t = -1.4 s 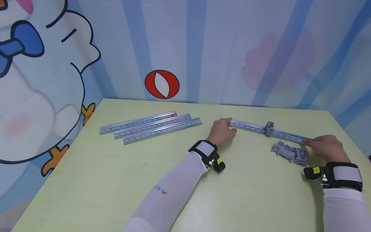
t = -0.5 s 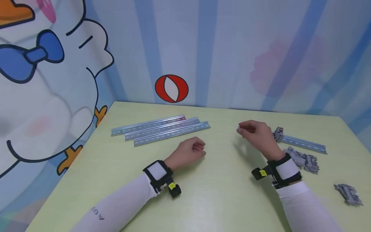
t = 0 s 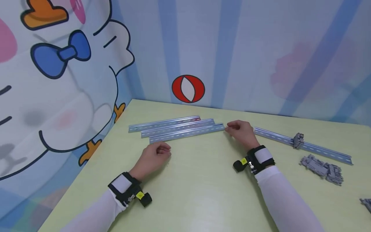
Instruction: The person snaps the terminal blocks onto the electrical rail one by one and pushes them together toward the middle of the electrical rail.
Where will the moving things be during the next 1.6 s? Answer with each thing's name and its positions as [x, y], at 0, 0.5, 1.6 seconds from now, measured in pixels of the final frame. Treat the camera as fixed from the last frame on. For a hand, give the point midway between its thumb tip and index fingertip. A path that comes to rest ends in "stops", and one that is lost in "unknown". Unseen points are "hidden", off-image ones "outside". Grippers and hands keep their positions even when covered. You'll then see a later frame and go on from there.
slotted metal rail: [187, 133] [185, 134] [193, 143]
left hand: [171, 148] [149, 138] [158, 142]
right hand: [223, 126] [219, 127] [230, 137]

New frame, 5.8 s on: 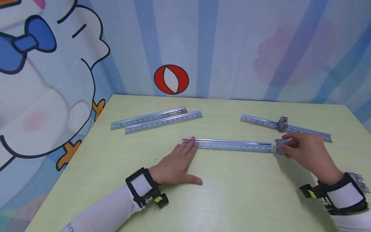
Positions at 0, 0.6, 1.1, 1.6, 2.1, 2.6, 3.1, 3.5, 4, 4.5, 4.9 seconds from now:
gray terminal block: [282, 146] [272, 145] [270, 145] [269, 144] [269, 143] [271, 145] [268, 145] [263, 145] [253, 145] [237, 144] [227, 142]
right hand: [273, 141] [266, 138] [267, 141] [266, 141] [269, 138] [265, 136] [265, 141] [258, 142] [248, 142] [233, 141] [224, 141]

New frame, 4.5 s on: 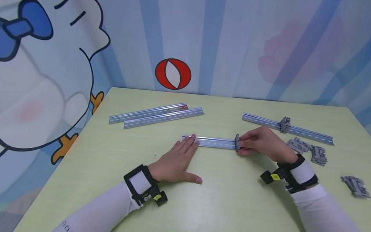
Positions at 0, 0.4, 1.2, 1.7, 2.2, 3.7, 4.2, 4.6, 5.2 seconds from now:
gray terminal block: [238, 143] [227, 141] [222, 141] stops
gray terminal block: [294, 146] [294, 146] [294, 146] [294, 146] [294, 146] [294, 146] [295, 145] [294, 144] [287, 151]
right hand: [234, 140] [225, 140] [220, 139] [220, 140] [222, 140] [288, 139] [285, 143] [285, 141] [277, 146]

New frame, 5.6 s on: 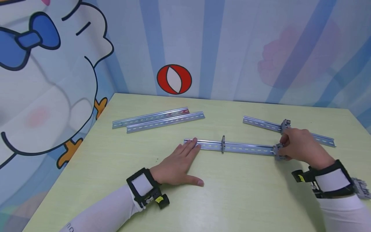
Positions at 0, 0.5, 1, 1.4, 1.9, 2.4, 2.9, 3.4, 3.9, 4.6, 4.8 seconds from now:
gray terminal block: [279, 152] [274, 148] [273, 148] [273, 147] [274, 148] [274, 148] [270, 148] [257, 147] [239, 146] [226, 144] [226, 144]
right hand: [271, 147] [268, 142] [266, 141] [265, 141] [268, 143] [269, 143] [266, 143] [253, 143] [236, 143] [224, 143] [224, 143]

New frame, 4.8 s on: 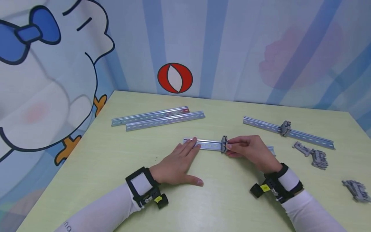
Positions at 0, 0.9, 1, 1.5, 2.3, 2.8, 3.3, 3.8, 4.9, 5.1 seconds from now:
gray terminal block: [302, 149] [302, 149] [302, 149] [302, 149] [298, 144] [297, 147] [295, 149] [286, 153] [274, 148] [274, 149]
right hand: [223, 143] [236, 139] [242, 138] [292, 142] [292, 145] [290, 146] [286, 144] [276, 149] [267, 143] [266, 143]

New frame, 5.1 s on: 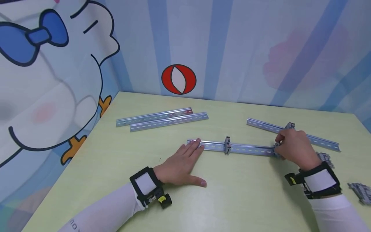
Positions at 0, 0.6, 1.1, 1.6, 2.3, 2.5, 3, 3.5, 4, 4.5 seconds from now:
gray terminal block: [278, 150] [279, 152] [279, 151] [278, 150] [272, 150] [266, 149] [255, 148] [244, 147] [233, 146] [230, 145]
right hand: [269, 144] [270, 140] [272, 143] [272, 144] [268, 144] [262, 144] [251, 143] [241, 142] [231, 142] [227, 142]

